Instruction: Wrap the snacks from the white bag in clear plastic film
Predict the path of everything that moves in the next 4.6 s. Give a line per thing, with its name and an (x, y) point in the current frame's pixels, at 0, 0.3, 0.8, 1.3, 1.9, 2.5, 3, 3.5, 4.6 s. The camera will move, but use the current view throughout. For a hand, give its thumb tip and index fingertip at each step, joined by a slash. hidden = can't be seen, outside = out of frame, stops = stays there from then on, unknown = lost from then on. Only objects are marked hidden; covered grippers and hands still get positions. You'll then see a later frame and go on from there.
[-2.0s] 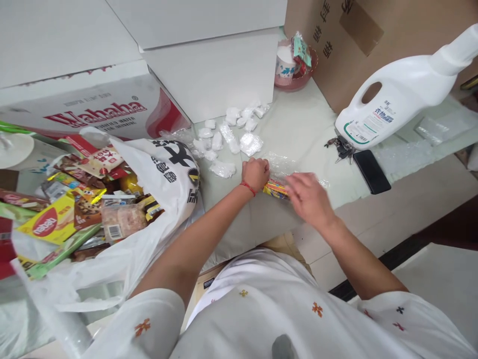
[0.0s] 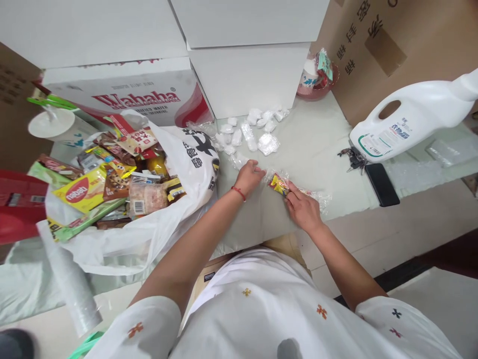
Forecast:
left hand: (264, 170)/(259, 164) (267, 178)/(259, 177) (258, 194)/(252, 196) (257, 197)/(249, 200) (254, 201)/(254, 202) (257, 190)/(253, 184) (253, 189)/(251, 174) (234, 196)/(236, 199) (258, 194)/(261, 195)
right hand: (288, 199)/(285, 201) (288, 201)/(286, 203) (290, 205)/(289, 209) (289, 207)/(288, 212) (290, 207)/(288, 212) (288, 207)/(287, 210) (288, 207)/(287, 210) stops

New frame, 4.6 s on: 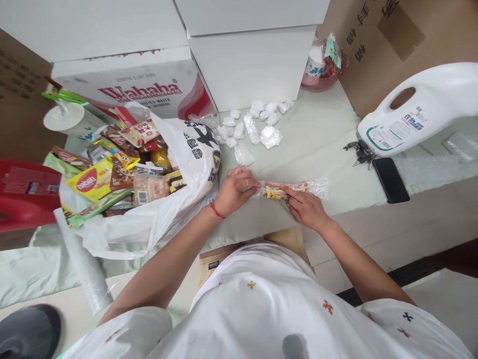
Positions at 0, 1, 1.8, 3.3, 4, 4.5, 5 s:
stack of yellow, green and brown snack packets: (284, 190) (292, 188) (292, 187) (293, 189) (281, 191) (289, 194) (294, 195)
clear plastic film sheet: (290, 189) (302, 190) (309, 191) (264, 186) (272, 189) (289, 194) (294, 195)
left hand: (259, 187)/(262, 189) (299, 192)/(304, 178) (306, 195)/(309, 183) (291, 192)/(301, 184) (245, 177)/(246, 179) (281, 190)/(287, 187) (290, 207)/(296, 184)
right hand: (291, 203)/(290, 208) (287, 207)/(284, 205) (327, 177)/(330, 177) (294, 192)/(301, 169) (287, 200)/(285, 184) (289, 200)/(285, 185) (293, 202)/(293, 180)

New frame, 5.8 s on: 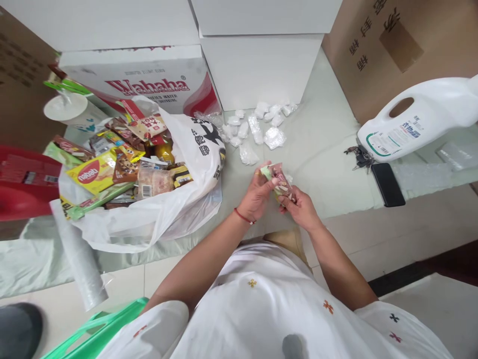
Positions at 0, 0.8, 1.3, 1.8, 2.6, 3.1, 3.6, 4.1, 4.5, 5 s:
stack of yellow, green and brown snack packets: (278, 183) (268, 200) (317, 178) hidden hidden hidden hidden hidden hidden hidden
clear plastic film sheet: (278, 183) (268, 200) (317, 178) hidden hidden hidden hidden hidden hidden hidden
crumpled clear plastic film: (274, 139) (274, 139) (274, 139) (274, 139) (274, 139) (270, 162) (246, 186) (254, 203) (259, 198) (266, 194)
small wad of plastic film: (288, 110) (288, 110) (288, 110) (286, 130) (283, 172) (277, 167) (271, 148) (270, 142) stops
left hand: (282, 180)/(276, 168) (268, 176)/(265, 173) (238, 206)/(241, 206) (200, 238)/(205, 237) (263, 185)/(260, 180) (263, 170)/(264, 171) (234, 187)/(231, 187) (236, 191)/(243, 199) (242, 192)/(246, 195) (241, 188)/(239, 192)
right hand: (277, 197)/(278, 193) (279, 197)/(267, 199) (321, 169)/(324, 176) unknown

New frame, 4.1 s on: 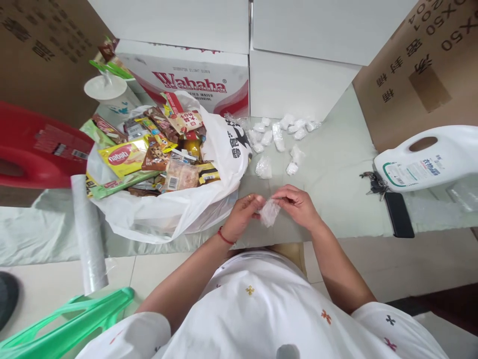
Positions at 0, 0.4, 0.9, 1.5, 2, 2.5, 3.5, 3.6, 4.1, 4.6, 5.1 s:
crumpled clear plastic film: (270, 211) (275, 207) (282, 204) (280, 200) (281, 198) (283, 195) (284, 200) (283, 201) (280, 198) (291, 202) (298, 200)
wad of plastic film: (264, 168) (264, 168) (264, 168) (264, 168) (264, 168) (264, 168) (264, 168) (264, 168) (264, 168) (289, 189) (297, 172)
left hand: (262, 198)/(263, 206) (266, 199)/(266, 202) (265, 196)/(260, 199) (272, 201)/(271, 202) (278, 202)/(273, 207) (273, 202)/(269, 207) (273, 210)/(269, 215) (277, 213)/(275, 219) (268, 208)/(264, 209) (285, 200)/(282, 177) (275, 185)/(272, 188)
right hand: (275, 200)/(271, 199) (286, 203)/(284, 201) (307, 201)/(301, 198) (295, 204)/(294, 203) (290, 217)/(292, 204) (306, 205)/(302, 205) (316, 204)/(314, 209) (317, 198)/(312, 204) (303, 188)/(301, 188) (305, 201)/(302, 201) (333, 205)/(332, 208)

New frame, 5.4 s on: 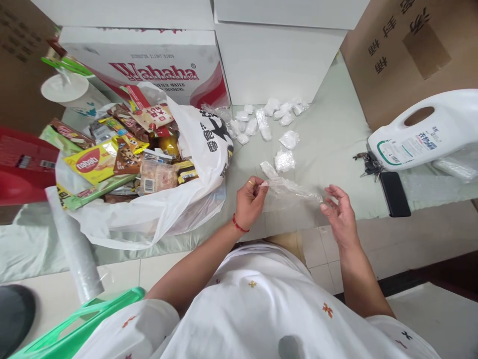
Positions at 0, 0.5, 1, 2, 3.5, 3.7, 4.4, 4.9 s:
crumpled clear plastic film: (291, 193) (274, 199) (274, 201) (291, 195) (253, 217) (251, 214) (268, 198) (275, 181)
wad of plastic film: (285, 161) (285, 161) (285, 161) (285, 161) (285, 161) (245, 132) (254, 138) (254, 138)
pile of small white film wads: (264, 118) (264, 118) (264, 118) (264, 118) (260, 117) (237, 116) (243, 115) (243, 115)
left hand: (269, 182)/(263, 190) (243, 191)/(243, 200) (257, 194)/(258, 178) (264, 171)/(257, 176) (227, 215)/(221, 224) (224, 215)/(220, 225) (240, 197)/(238, 203) (247, 203)/(244, 198)
right hand: (319, 204)/(327, 187) (304, 189)/(301, 190) (295, 210)/(292, 212) (318, 203)/(317, 208) (301, 96)/(305, 98) (258, 94)/(268, 99) (288, 168)/(285, 156) (301, 170)/(304, 174)

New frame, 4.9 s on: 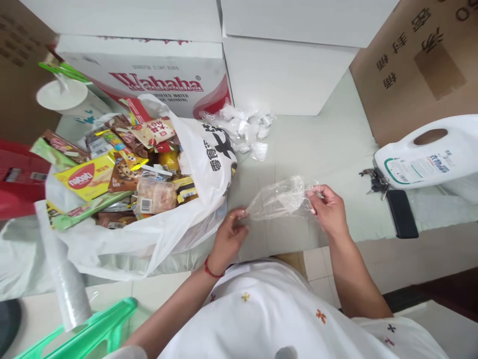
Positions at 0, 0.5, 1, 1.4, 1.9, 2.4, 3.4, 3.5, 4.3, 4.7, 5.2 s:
crumpled clear plastic film: (280, 199) (292, 212) (287, 203) (288, 196) (300, 193) (298, 193) (284, 217) stops
pinkish clear snack pack with barcode: (155, 196) (155, 196) (155, 196) (155, 196) (155, 196) (155, 196) (155, 196) (155, 196) (154, 202) (162, 177) (152, 145)
left hand: (250, 223)/(246, 216) (291, 199)/(283, 195) (264, 182)/(257, 194) (248, 174)/(247, 186) (286, 183)/(285, 187) (282, 189)/(276, 170) (268, 184)/(266, 168) (267, 184)/(266, 168) (271, 201)/(269, 184) stops
right hand: (308, 191)/(310, 193) (310, 200)/(307, 199) (318, 188)/(317, 191) (326, 184)/(324, 186) (322, 181)/(320, 185) (339, 168)/(329, 172) (335, 214)/(338, 199) (338, 212)/(344, 199) (148, 211)/(142, 206) (166, 182)/(159, 176) (136, 147)/(151, 145)

